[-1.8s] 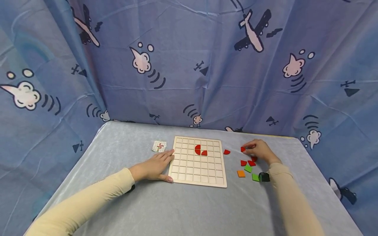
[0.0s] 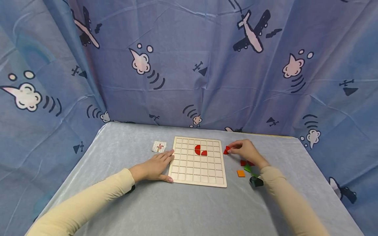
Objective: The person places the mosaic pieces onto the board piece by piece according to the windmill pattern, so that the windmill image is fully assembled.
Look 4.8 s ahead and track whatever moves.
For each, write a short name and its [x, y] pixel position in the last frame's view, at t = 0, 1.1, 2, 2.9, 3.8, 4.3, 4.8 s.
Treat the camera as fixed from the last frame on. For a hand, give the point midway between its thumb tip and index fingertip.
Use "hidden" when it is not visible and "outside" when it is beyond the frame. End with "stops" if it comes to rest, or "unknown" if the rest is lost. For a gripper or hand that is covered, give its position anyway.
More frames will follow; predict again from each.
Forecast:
red quarter-circle mosaic piece: [228, 148] [213, 151] [210, 152] stops
right hand: [234, 149] [219, 151] [217, 153] [216, 154] [219, 150] [232, 149] [234, 151]

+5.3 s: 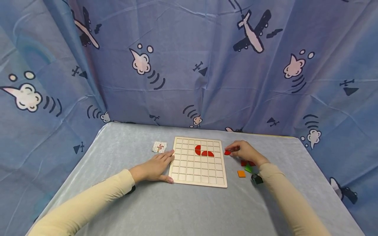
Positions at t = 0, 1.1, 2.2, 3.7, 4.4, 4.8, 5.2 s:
red quarter-circle mosaic piece: [227, 153] [228, 152] [223, 151] [193, 156] stops
right hand: [234, 152] [235, 152] [229, 152] [200, 157] stops

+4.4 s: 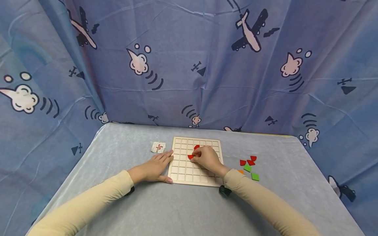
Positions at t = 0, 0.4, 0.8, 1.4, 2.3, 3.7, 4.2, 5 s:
right hand: [198, 158] [198, 158] [197, 158] [197, 158] [197, 157] [222, 159] [248, 159] [249, 161]

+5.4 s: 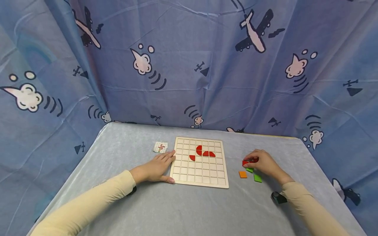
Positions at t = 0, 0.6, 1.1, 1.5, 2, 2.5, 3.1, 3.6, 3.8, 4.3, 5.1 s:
red quarter-circle mosaic piece: [245, 163] [244, 162] [236, 160] [220, 158] [206, 157] [200, 157] stops
right hand: [249, 163] [248, 163] [239, 161] [224, 158] [210, 158] [204, 158] [202, 159] [203, 159] [203, 159] [203, 158] [211, 153]

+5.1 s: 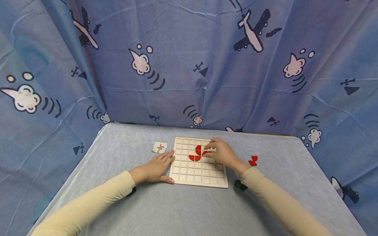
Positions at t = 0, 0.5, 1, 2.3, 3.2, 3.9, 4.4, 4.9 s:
red quarter-circle mosaic piece: [255, 158] [255, 158] [255, 158] [253, 157] [252, 157] [251, 155] [242, 155] [228, 155]
right hand: [210, 152] [240, 149] [260, 153] [259, 157] [257, 157] [255, 155] [246, 155] [233, 156]

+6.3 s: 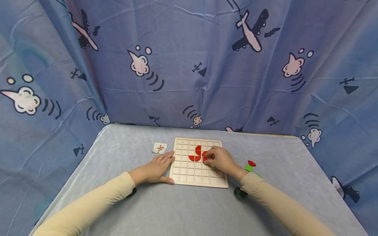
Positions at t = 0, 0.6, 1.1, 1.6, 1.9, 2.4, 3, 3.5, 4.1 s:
right hand: [210, 160] [209, 159] [209, 159] [209, 159] [209, 159] [216, 155] [249, 153] [257, 161] [256, 163]

